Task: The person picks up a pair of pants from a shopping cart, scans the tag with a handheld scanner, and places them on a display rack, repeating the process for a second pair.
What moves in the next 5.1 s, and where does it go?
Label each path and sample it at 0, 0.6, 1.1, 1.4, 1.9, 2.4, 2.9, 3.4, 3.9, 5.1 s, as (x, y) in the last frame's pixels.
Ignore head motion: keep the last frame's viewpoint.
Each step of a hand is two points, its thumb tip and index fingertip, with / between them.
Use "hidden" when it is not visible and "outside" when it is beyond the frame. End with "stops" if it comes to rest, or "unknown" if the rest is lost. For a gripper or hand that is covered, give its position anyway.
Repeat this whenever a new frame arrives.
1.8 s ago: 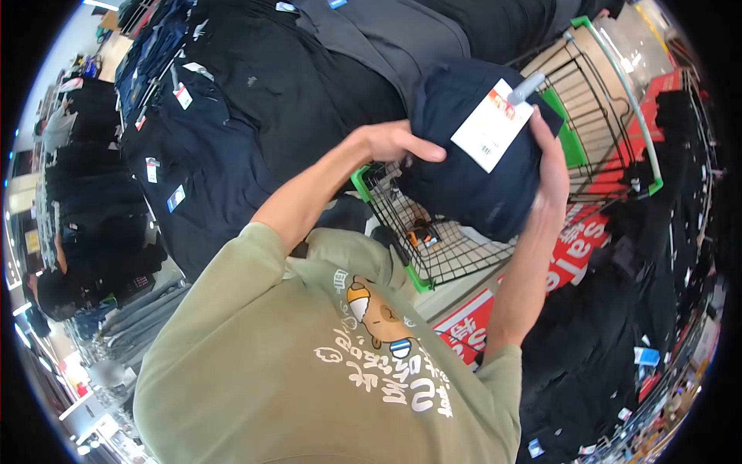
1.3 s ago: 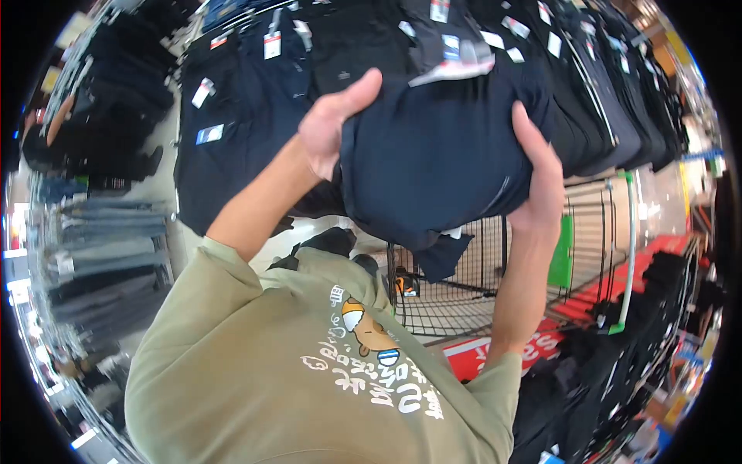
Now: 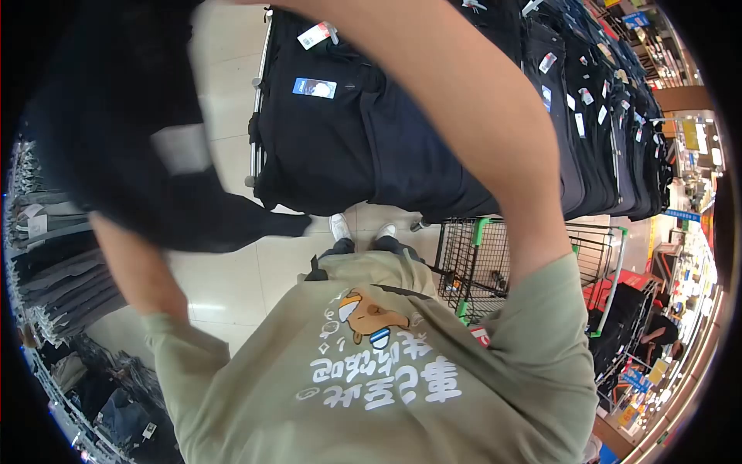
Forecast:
dark navy pants: (128, 128) (413, 83) (439, 81) (403, 96) (401, 103) (402, 121) (408, 131) (412, 128) (441, 111) (413, 101)

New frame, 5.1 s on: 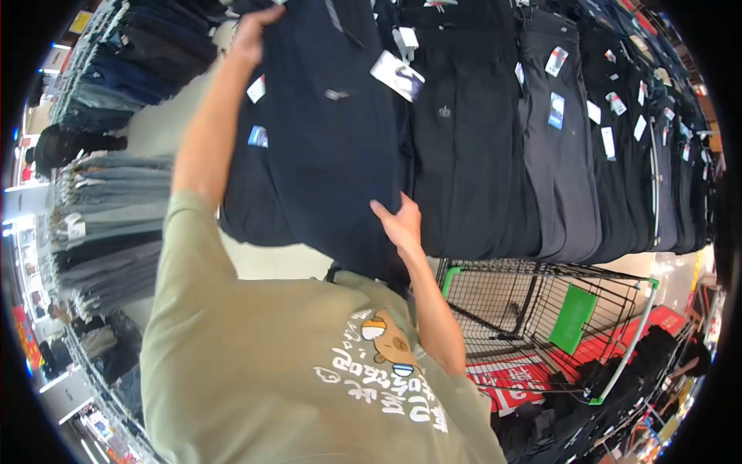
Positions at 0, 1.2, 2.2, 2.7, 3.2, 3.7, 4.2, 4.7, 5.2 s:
dark navy pants: (336, 145) (350, 146) (354, 119) (354, 135) (349, 131) stops
wire shopping cart with green trim: (533, 319) (533, 319) (533, 319) (533, 319) (533, 319) (517, 330) (516, 333) (558, 329) (592, 318)
left hand: (280, 10)/(289, 8) (351, 48)/(353, 27) (353, 8)/outside (362, 55)/(371, 29) (446, 299)/(462, 292) (442, 323)/(443, 315) (441, 310)/(451, 320) (483, 312)/(498, 323) (530, 305)/(545, 315)
right hand: (374, 203)/(386, 195) (383, 205)/(397, 207) (405, 175)/(415, 182) (383, 177)/(394, 160) (454, 369)/(466, 374) (435, 371)/(438, 373) (440, 377)/(445, 381) (484, 381)/(486, 382) (524, 370)/(519, 374)

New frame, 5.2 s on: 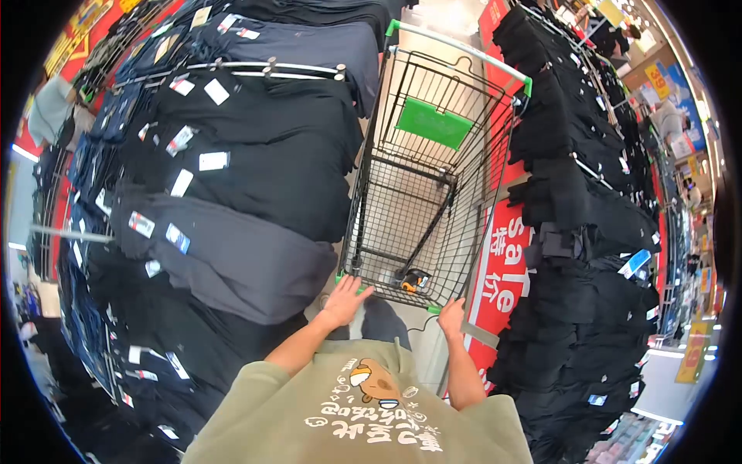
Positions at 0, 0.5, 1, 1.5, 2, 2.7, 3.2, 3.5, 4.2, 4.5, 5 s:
gray-blue drawstring pants: (301, 49) (301, 49) (301, 49) (301, 49) (301, 49) (301, 49) (301, 49) (301, 49) (296, 50) (302, 46) (317, 36)
wire shopping cart with green trim: (420, 186) (436, 132) (440, 95) (440, 67) (445, 48) (443, 34) (426, 22) stops
left hand: (352, 306)/(372, 287) (379, 226)/(392, 206) (400, 154)/(411, 140) (414, 104)/(423, 93) (417, 74)/(417, 64) (419, 46)/(417, 43) (355, 33)/(351, 31) (286, 40)/(276, 39) (248, 18)/(242, 25) (268, 14)/(259, 22) (315, 20)/(315, 17)
right hand: (451, 299)/(456, 302) (469, 223)/(474, 225) (478, 156)/(482, 162) (481, 121)/(487, 127) (476, 87)/(482, 92) (475, 77)/(481, 85) (416, 27)/(422, 30) (345, 14)/(349, 15) (319, 25)/(320, 27) (287, 7)/(284, 9) (284, 10)/(279, 33)

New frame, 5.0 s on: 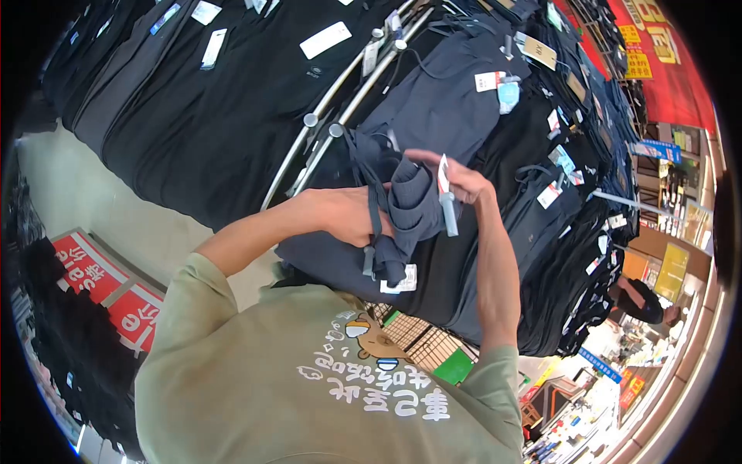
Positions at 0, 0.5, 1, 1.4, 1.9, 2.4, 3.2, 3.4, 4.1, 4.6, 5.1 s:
gray-blue drawstring pants: (394, 220) (410, 155) (385, 182) (398, 184) (372, 205) (368, 223) (354, 225) (358, 228) stops
left hand: (366, 235)/(382, 235) (415, 74)/(413, 64) (438, 94)/(433, 80) (444, 147)/(446, 117) (404, 196)/(400, 168) (388, 219)/(400, 194) (397, 223)/(398, 200) (397, 223)/(401, 210) (409, 234)/(412, 214) (412, 233)/(414, 213) (411, 226)/(411, 202)
right hand: (448, 173)/(416, 154) (502, 84)/(525, 75) (467, 127)/(481, 120) (474, 206)/(480, 197) (445, 216)/(441, 204) (443, 217)/(443, 204) (387, 248)/(418, 221) (391, 253)/(420, 227) (404, 255)/(429, 231) (403, 254)/(427, 232) (433, 244)/(431, 225)

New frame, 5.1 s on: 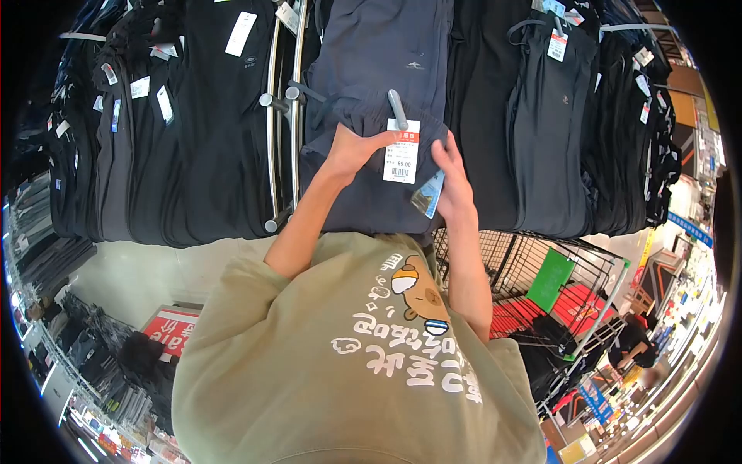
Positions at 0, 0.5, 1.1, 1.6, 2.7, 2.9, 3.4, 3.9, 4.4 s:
gray-blue drawstring pants: (377, 168) (372, 150) (384, 158) (384, 145) (395, 141) (430, 133) (482, 171) (447, 185) (440, 259)
left hand: (399, 135)/(392, 112) (415, 151)/(395, 101) (386, 131)/(382, 117) (295, 88)/(300, 107) (285, 67)/(312, 63) (375, 41)/(402, 55) (472, 103)/(513, 135) (457, 87)/(506, 117) (384, 213)/(436, 229)
right hand: (435, 143)/(430, 124) (393, 153)/(399, 123) (390, 140)/(384, 124) (483, 125)/(499, 146) (503, 119)/(500, 104) (570, 106)/(560, 79) (576, 163)/(549, 134) (482, 229)/(452, 222) (471, 325)/(460, 273)

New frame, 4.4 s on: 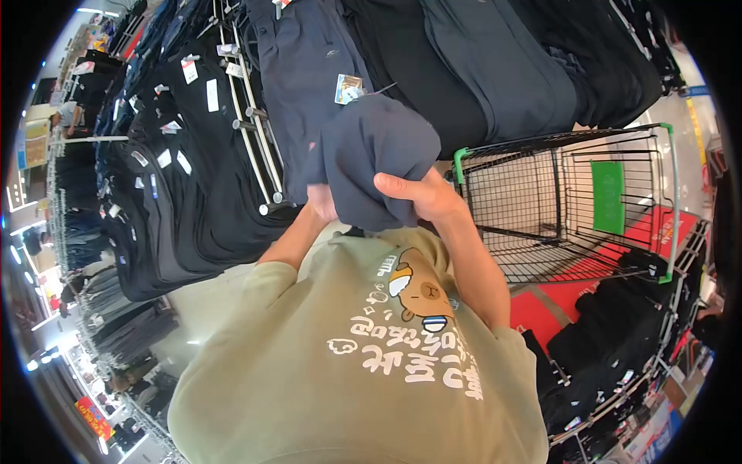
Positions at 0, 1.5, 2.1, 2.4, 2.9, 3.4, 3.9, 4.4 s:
gray-blue drawstring pants: (377, 160) (427, 86) (618, 227) (597, 252) (577, 218) (560, 194) (562, 199) (562, 199)
wire shopping cart with green trim: (556, 206) (556, 206) (556, 206) (556, 206) (556, 206) (556, 206) (557, 211) (593, 198)
left hand: (311, 145)/(361, 137) outside (604, 207)/(617, 201) (597, 249)/(584, 245) (610, 182)/(599, 180) (572, 160)/(575, 155) (478, 192)/(482, 184) (505, 215)/(508, 203)
right hand: (377, 177)/(368, 145) (678, 261)/(705, 187) (627, 217)/(631, 216) (612, 244)/(614, 235) (554, 238)/(550, 227) (553, 214)/(548, 214) (496, 237)/(502, 236) (511, 258)/(523, 248)

